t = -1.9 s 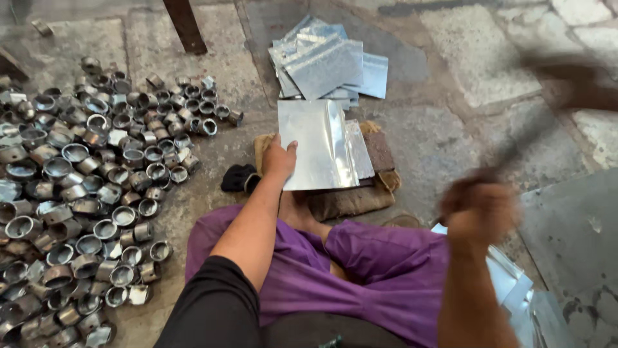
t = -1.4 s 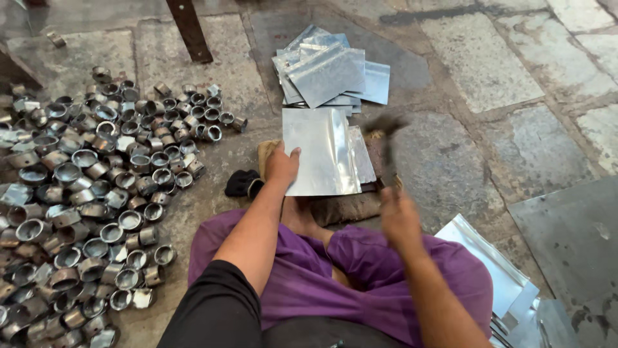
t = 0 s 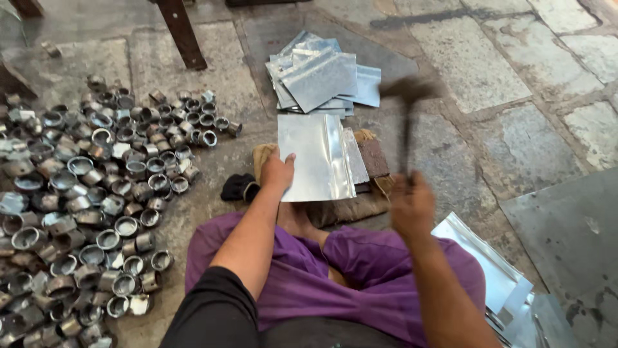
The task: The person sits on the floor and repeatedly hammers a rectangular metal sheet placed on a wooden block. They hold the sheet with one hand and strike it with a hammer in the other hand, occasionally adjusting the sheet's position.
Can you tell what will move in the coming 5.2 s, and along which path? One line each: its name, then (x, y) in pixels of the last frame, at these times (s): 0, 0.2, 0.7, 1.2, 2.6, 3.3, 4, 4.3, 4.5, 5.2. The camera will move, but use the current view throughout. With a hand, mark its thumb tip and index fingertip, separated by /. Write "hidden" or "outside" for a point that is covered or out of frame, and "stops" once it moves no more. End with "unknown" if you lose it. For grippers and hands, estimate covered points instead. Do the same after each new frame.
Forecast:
rectangular shiny metal sheet: (315, 158) (318, 162) (318, 160) (317, 161) (315, 170) stops
metal-handled hammer: (407, 145) (580, 219) (428, 149) (360, 174) (376, 167) (392, 161) (397, 149) (598, 256) (359, 181) (364, 173)
right hand: (399, 180)/(407, 176) (513, 207)/(499, 194) (418, 184)/(423, 186) (370, 202)/(378, 201) (383, 200)/(391, 191) (395, 198)/(400, 190) (402, 193)/(407, 187) (457, 199)/(467, 191) (374, 212)/(381, 201) (374, 210)/(381, 199)

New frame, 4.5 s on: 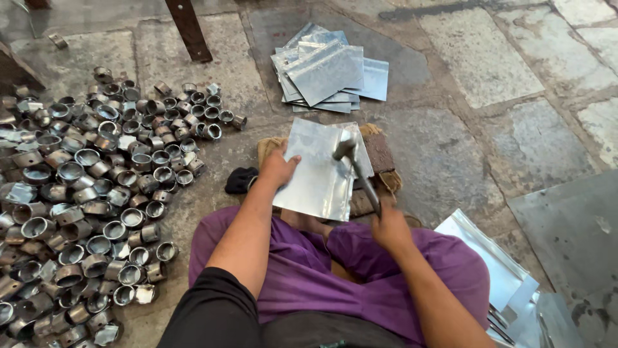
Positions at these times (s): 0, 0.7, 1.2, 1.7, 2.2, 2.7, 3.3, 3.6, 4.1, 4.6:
metal-handled hammer: (363, 180) (367, 172) (573, 236) (589, 177) (419, 134) (368, 174) (510, 220) (469, 122) (383, 154) (409, 165)
right hand: (378, 210)/(385, 200) (378, 209)/(385, 198) (460, 176)/(458, 174) (511, 169)/(515, 172) (413, 173)/(418, 166) (384, 195)/(388, 187) (416, 180)/(425, 171) (445, 168)/(451, 169) (391, 185)/(399, 175) (401, 190)/(407, 179)

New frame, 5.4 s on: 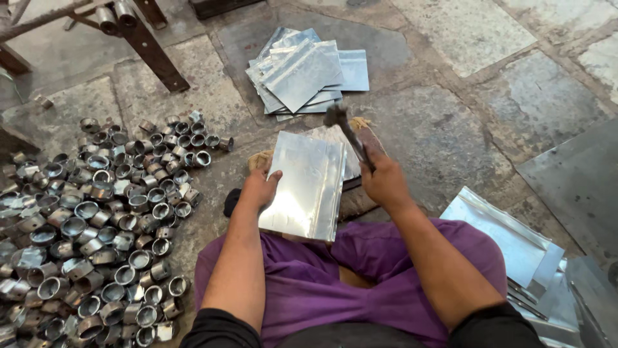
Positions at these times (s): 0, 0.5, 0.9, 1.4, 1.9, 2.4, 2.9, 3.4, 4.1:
rectangular shiny metal sheet: (304, 186) (302, 190) (303, 186) (302, 180) (300, 167) (286, 159) (287, 157) (315, 168) (296, 159)
metal-handled hammer: (355, 144) (355, 151) (348, 152) (351, 149) (342, 166) (347, 171) (366, 185) (386, 180) (381, 174)
left hand: (280, 173)/(271, 158) (277, 174)/(269, 161) (277, 173)/(267, 159) (276, 167)/(273, 166) (270, 159)/(266, 160) (261, 158)/(253, 157) (266, 161)/(261, 155) (274, 165)/(275, 154) (279, 162)/(274, 167)
right hand: (363, 162)/(366, 140) (361, 167)/(363, 148) (358, 170)/(358, 150) (359, 167)/(363, 147) (355, 186)/(355, 165) (360, 193)/(361, 173) (361, 192)/(366, 195) (378, 182)/(379, 185) (376, 172)/(375, 173)

